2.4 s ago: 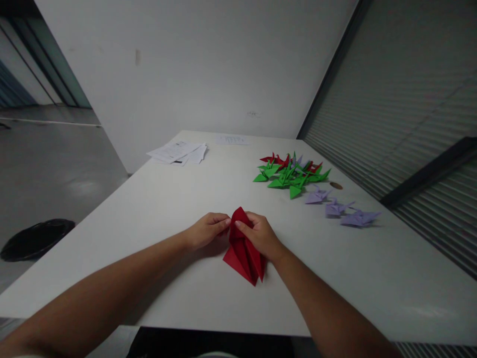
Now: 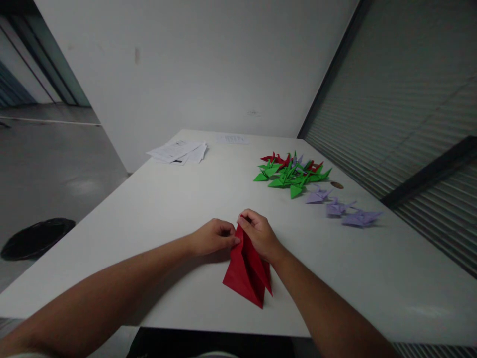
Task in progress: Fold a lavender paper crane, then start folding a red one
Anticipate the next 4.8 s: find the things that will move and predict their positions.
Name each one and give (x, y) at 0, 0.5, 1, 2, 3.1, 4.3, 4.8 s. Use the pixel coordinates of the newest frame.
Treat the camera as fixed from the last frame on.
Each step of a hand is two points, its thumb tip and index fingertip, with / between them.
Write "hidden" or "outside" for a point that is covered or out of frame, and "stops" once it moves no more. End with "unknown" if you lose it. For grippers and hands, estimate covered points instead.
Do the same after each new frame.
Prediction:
red origami paper: (247, 268) (245, 265) (243, 264) (241, 276) (237, 278) (236, 280) (234, 281)

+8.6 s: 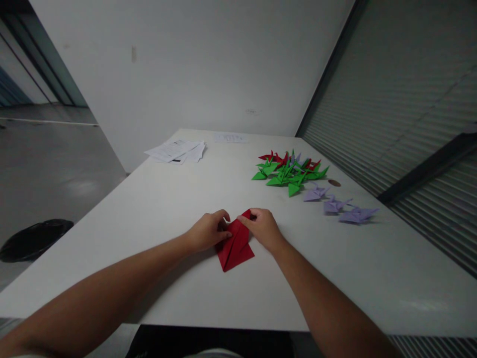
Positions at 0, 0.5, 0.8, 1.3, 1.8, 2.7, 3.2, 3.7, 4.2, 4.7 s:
red origami paper: (236, 245) (237, 246) (237, 247) (236, 250) (235, 249) (234, 248) (229, 232) stops
left hand: (231, 235)/(231, 224) (229, 241)/(237, 243) (227, 245)/(236, 250) (224, 254)/(232, 259) (211, 273)/(221, 273) (206, 269)/(216, 277) (209, 242)/(217, 251) (224, 246)/(233, 236) (218, 244)/(231, 237) (215, 236)/(221, 236)
right hand: (238, 217)/(245, 225) (240, 219)/(247, 225) (243, 222)/(251, 225) (248, 216)/(257, 219) (248, 218)/(258, 219) (248, 217)/(254, 214) (250, 227)/(233, 224) (250, 225)/(233, 221) stops

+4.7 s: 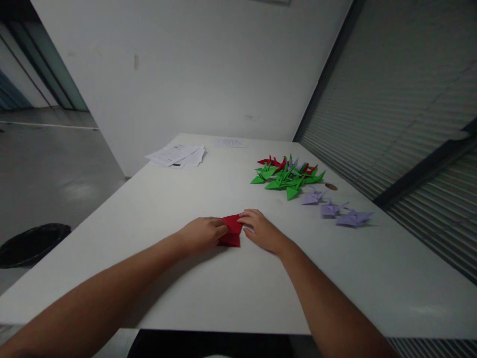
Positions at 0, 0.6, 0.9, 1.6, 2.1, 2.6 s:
red origami paper: (232, 231) (226, 214) (226, 214) (231, 216) (229, 220) (229, 221)
left hand: (217, 237)/(223, 237) (217, 219)/(219, 218) (222, 216)/(219, 210) (228, 235)/(232, 203) (224, 219)/(229, 208) (224, 219)/(230, 208)
right hand: (246, 228)/(235, 222) (249, 217)/(243, 209) (245, 224)/(239, 213) (239, 232)/(238, 227) (235, 246)/(230, 224) (235, 247)/(231, 223)

